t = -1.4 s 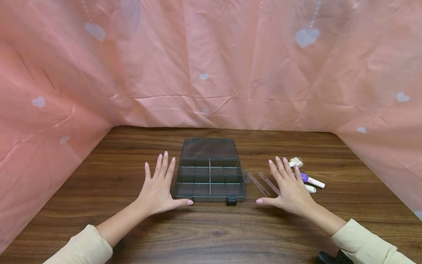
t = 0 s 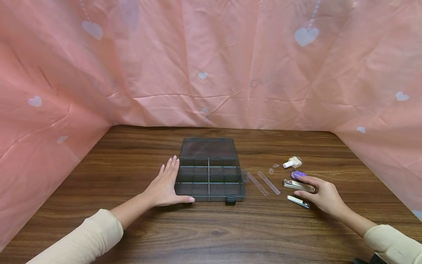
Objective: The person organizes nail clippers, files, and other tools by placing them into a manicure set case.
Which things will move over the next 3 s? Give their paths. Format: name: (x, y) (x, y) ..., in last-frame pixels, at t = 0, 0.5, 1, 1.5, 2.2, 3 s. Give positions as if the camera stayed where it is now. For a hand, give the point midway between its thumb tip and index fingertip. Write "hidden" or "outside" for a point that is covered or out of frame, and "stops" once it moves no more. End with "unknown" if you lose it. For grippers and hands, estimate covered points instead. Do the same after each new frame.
large silver nail clipper: (299, 186) (298, 185) (298, 186) (297, 185) (286, 176) (255, 166)
right hand: (300, 185) (307, 189) (310, 190) (310, 190) (299, 180) (268, 170)

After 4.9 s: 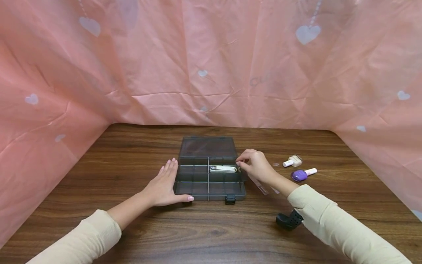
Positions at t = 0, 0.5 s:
right hand: (241, 163) (264, 175)

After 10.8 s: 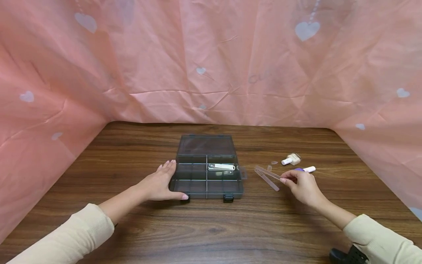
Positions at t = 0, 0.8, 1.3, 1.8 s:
clear glass nail file: (269, 173) (237, 170) (225, 175) (221, 180)
right hand: (284, 180) (254, 173) (242, 176) (236, 178)

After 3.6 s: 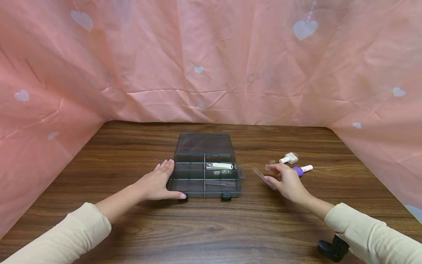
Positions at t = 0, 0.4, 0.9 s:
right hand: (271, 172) (274, 184) (276, 186)

